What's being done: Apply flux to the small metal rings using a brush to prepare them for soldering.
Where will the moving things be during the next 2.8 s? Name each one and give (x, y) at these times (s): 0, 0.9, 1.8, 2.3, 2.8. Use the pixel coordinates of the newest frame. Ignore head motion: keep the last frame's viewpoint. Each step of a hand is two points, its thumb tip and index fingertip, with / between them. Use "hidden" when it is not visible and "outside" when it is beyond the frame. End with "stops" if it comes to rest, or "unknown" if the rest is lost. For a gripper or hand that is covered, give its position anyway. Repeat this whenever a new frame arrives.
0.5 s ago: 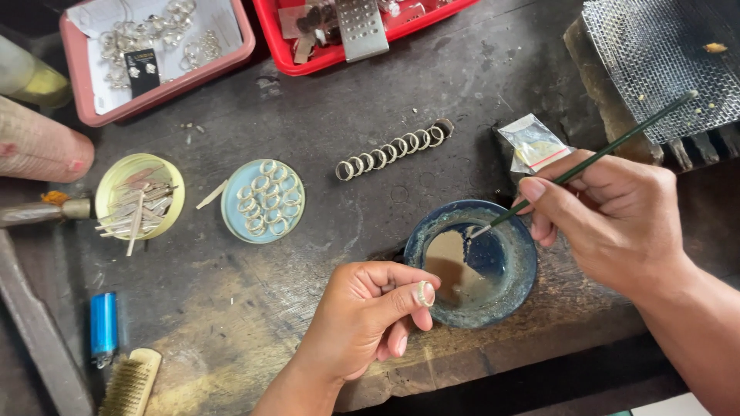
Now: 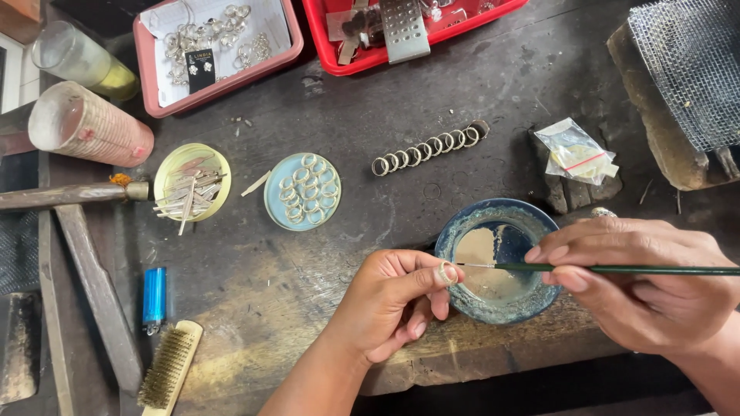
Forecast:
thin green paintbrush: (601, 269) (599, 275) (633, 202) (596, 196) hidden
left hand: (453, 270)/(464, 279) (452, 269)/(458, 284) (441, 283)/(434, 295) (438, 284)/(435, 284) (434, 281)/(434, 280)
right hand: (554, 269)/(553, 254) (534, 270)/(533, 257) (584, 214)/(568, 220) (542, 228)/(547, 236) unknown

